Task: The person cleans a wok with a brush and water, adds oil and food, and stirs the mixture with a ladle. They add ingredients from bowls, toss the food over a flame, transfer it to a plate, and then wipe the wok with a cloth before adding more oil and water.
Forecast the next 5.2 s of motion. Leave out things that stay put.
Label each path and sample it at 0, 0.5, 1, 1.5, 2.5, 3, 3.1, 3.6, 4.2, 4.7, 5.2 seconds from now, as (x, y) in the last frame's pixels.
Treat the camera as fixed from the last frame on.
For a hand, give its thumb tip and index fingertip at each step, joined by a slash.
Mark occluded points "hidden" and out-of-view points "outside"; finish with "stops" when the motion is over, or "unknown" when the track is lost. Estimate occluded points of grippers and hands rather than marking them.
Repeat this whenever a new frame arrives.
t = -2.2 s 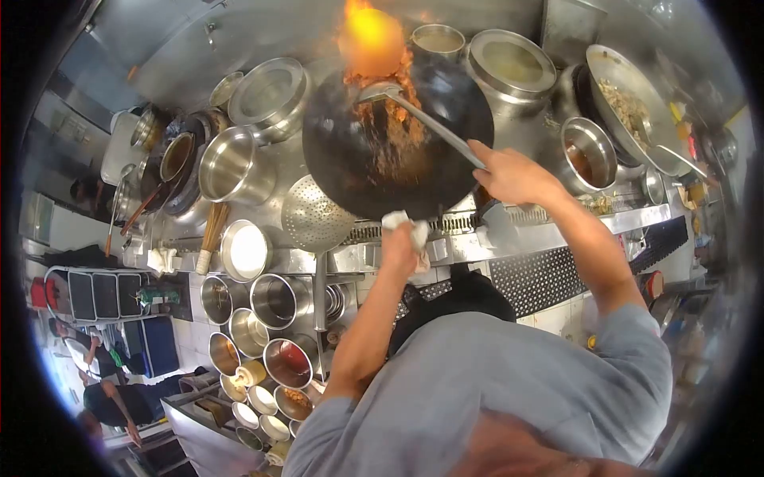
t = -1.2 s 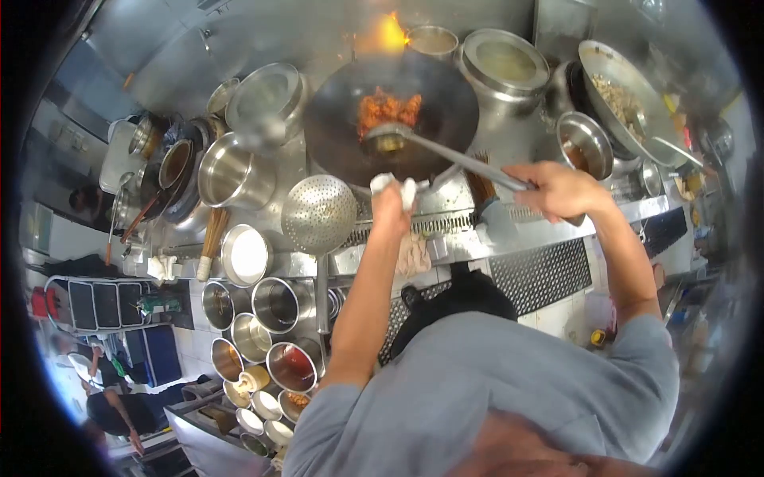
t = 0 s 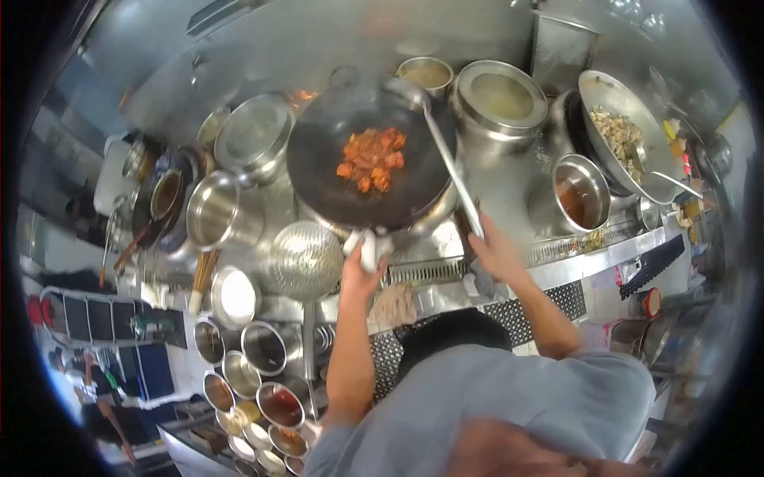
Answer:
black wok: (371, 155) (370, 151) (370, 151) (370, 151) (370, 151) (374, 153) (378, 157) (386, 187) (382, 161) (380, 174) (376, 158)
long steel ladle: (444, 153) (342, 216) (253, 275) (255, 318) (389, 208) (459, 197) (457, 199) (463, 206) (434, 203) (445, 238) (459, 209)
white cloth: (368, 247) (335, 360) (227, 333) (227, 329) (363, 328) (382, 229) (391, 232) (398, 289) (388, 249) (382, 246) (366, 233)
portion of red glazed meat: (371, 159) (373, 159) (373, 159) (373, 159) (373, 159) (370, 164) (372, 167) (378, 151) (368, 160) (367, 174) (367, 157)
left hand: (363, 240)/(370, 233) (324, 366)/(320, 339) (230, 338)/(224, 326) (234, 333)/(229, 328) (334, 331)/(356, 312) (378, 220)/(382, 218) (399, 237)/(400, 229) (392, 272)/(397, 265) (395, 255)/(398, 251) (393, 246)/(396, 242) (378, 231)/(380, 228)
right hand: (476, 235)/(482, 209) (441, 79)/(444, 76) (328, 317)/(320, 305) (304, 348)/(302, 334) (461, 275)/(437, 260) (479, 264)/(473, 233) (479, 264)/(469, 243) (492, 267)/(486, 246) (483, 266)/(473, 237) (513, 283)/(492, 253) (509, 281)/(499, 245)

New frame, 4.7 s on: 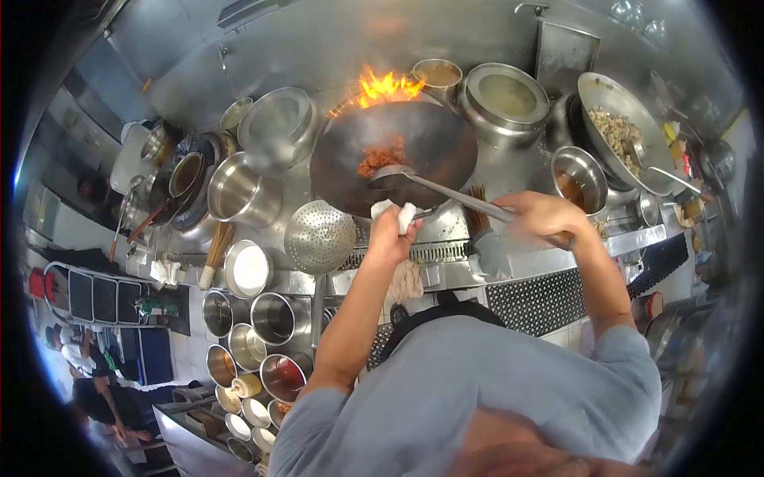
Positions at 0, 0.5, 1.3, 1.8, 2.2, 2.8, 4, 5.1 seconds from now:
long steel ladle: (451, 194) (463, 173) (440, 173) (439, 173) (435, 176) (477, 167) (465, 192) (464, 175)
white cloth: (395, 213) (380, 204) (393, 237) (395, 250) (395, 219) (398, 244) (381, 223) (386, 220)
portion of red glazed meat: (382, 157) (382, 143) (386, 128) (380, 114) (381, 134) (379, 126) (405, 151) (402, 136)
left hand: (405, 213)/(407, 211) (392, 202)/(393, 201) (399, 238)/(397, 230) (397, 236)/(396, 228) (400, 221)/(400, 214) (401, 240)/(385, 230) (386, 224)/(381, 220) (393, 223)/(395, 219)
right hand: (511, 233)/(492, 211) (507, 235)/(499, 208) (487, 225)/(477, 197) (478, 219)/(470, 186) (475, 223)/(472, 200) (492, 209)/(491, 210) (486, 211)/(475, 216) (489, 202)/(476, 205)

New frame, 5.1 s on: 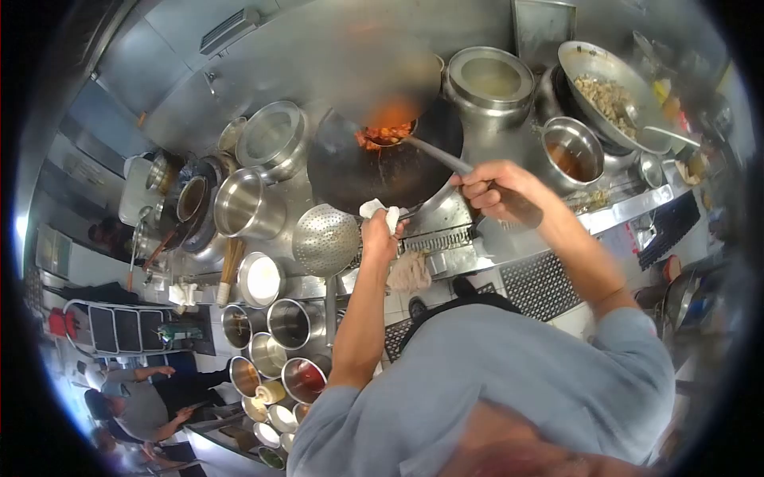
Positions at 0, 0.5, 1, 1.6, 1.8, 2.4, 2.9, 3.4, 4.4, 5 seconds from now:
black wok: (384, 153) (402, 163) (388, 153) (405, 169) (411, 162) (367, 135) (376, 148) stops
long steel ladle: (442, 156) (440, 188) (438, 174) (430, 178) (417, 186) (365, 143) (377, 168) (405, 148) (395, 383) outside
white cloth: (382, 213) (392, 236) (385, 213) (393, 239) (395, 235) (370, 222) (380, 209) (424, 311) (510, 394) (596, 367)
portion of red glazed meat: (387, 131) (399, 165) (392, 147) (382, 158) (374, 169) (314, 115) (325, 138) (355, 124) (329, 420) outside
left hand: (389, 215)/(391, 211) (396, 236)/(397, 229) (387, 206)/(394, 203) (396, 245)/(385, 240) (403, 236)/(406, 231) (383, 223)/(362, 222) (387, 207)/(382, 206) (426, 315)/(428, 301) (515, 388)/(512, 387) (593, 363)/(588, 363)
right hand: (470, 179)/(458, 184) (463, 209)/(458, 212) (473, 197)/(460, 199) (462, 199)/(449, 206) (451, 201)/(441, 206) (430, 176)/(414, 176) (433, 192)/(416, 194) (464, 180)/(449, 178) (480, 334)/(457, 345) outside

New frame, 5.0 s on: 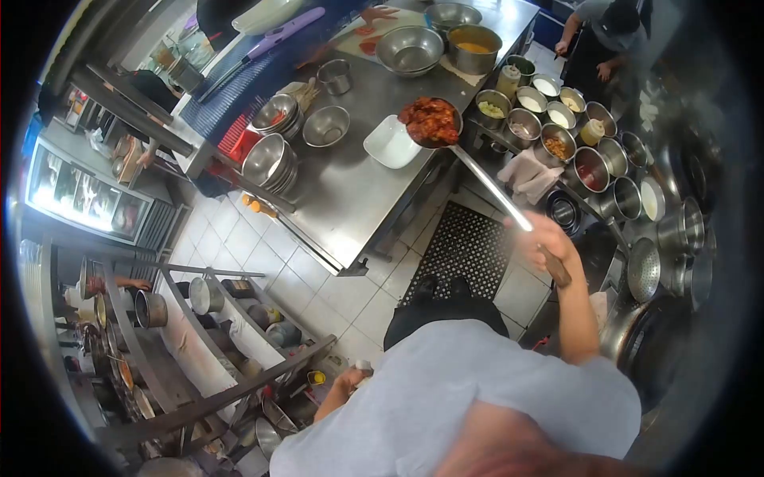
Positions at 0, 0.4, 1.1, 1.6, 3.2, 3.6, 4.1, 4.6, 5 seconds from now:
long steel ladle: (483, 179) (449, 159) (447, 155) (513, 238) hidden hidden hidden hidden (645, 371)
white cloth: (362, 370) (374, 381) (388, 299) (370, 285) (371, 226) (336, 210) (336, 214) (336, 218) (374, 235)
portion of red glazed meat: (429, 120) (396, 138) stops
small chunk of red meat: hidden hidden hidden hidden (448, 315) (448, 315) (444, 315) (449, 309) (576, 319)
left hand: (373, 373)/(371, 367) (373, 369)/(366, 366) (389, 293)/(386, 289) (375, 279)/(371, 273) (383, 242)/(374, 219) (337, 229)/(338, 211) (334, 249)/(336, 233) (345, 242)/(336, 223) (393, 250)/(376, 227)
right hand: (526, 238)/(512, 224) (488, 201)/(481, 191) (482, 208)/(481, 180) (530, 287)/(524, 272) (505, 350)/(508, 346) (444, 342)/(447, 336) (450, 316)/(451, 311) (451, 313)/(457, 312) (584, 344)/(595, 343)

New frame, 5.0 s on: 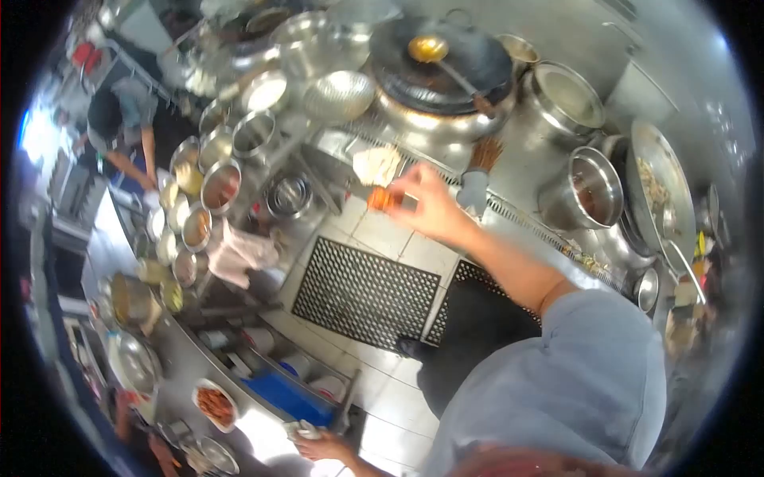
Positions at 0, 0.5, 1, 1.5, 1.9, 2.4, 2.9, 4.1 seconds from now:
long steel ladle: (454, 75) (454, 75) (535, 68) (587, 95) (530, 38) (498, 63) (569, 75) (571, 81)
white cloth: (304, 433) (351, 309) (384, 160) stops
small chunk of red meat: (381, 199) (425, 64) (425, 64) (425, 64) (425, 58) (437, 67) (447, 75) (440, 56)
left hand: (313, 423)/(294, 433) (350, 304)/(346, 298) (389, 167)/(381, 148) (380, 155)/(376, 129) (413, 41)/(415, 39) (436, 63)/(439, 60) (435, 52)/(435, 56) (446, 45)/(447, 50)
right hand: (392, 214)/(391, 194) (494, 80)/(483, 84) (537, 106)/(534, 101) (606, 95)/(601, 90) (553, 47)/(549, 41) (487, 96)/(489, 93) (581, 77)/(579, 75) (583, 84)/(580, 80)

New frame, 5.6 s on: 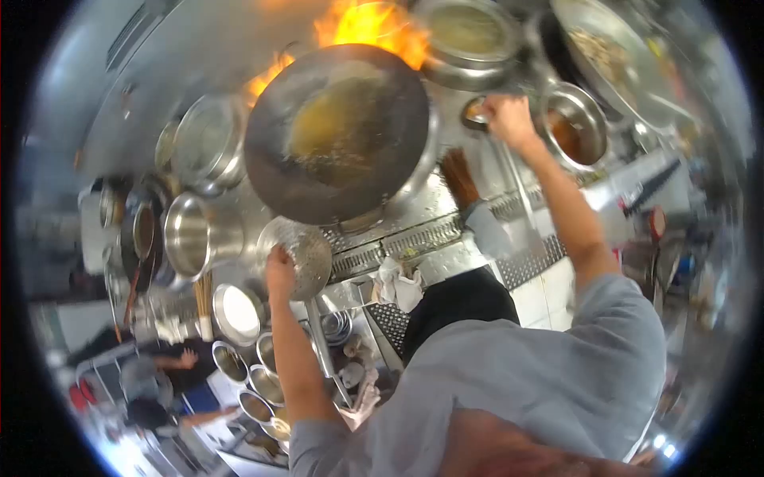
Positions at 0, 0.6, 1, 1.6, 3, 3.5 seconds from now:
black wok: (337, 134) (337, 134) (332, 136) (336, 132) (327, 111) (342, 95)
bamboo wok brush with grey wrapped handle: (473, 205) (473, 205) (467, 203) (303, 159) (545, 202) (381, 165)
left hand: (286, 259)/(278, 246) (328, 275)/(327, 278) (353, 238)/(363, 231) (324, 218)/(331, 230) (284, 176)/(304, 199) (378, 233)/(361, 240)
right hand: (488, 113)/(491, 112) (474, 40)/(480, 41) (484, 240)/(483, 208) (334, 168)/(328, 147) (554, 234)/(550, 202) (401, 201)/(391, 153)

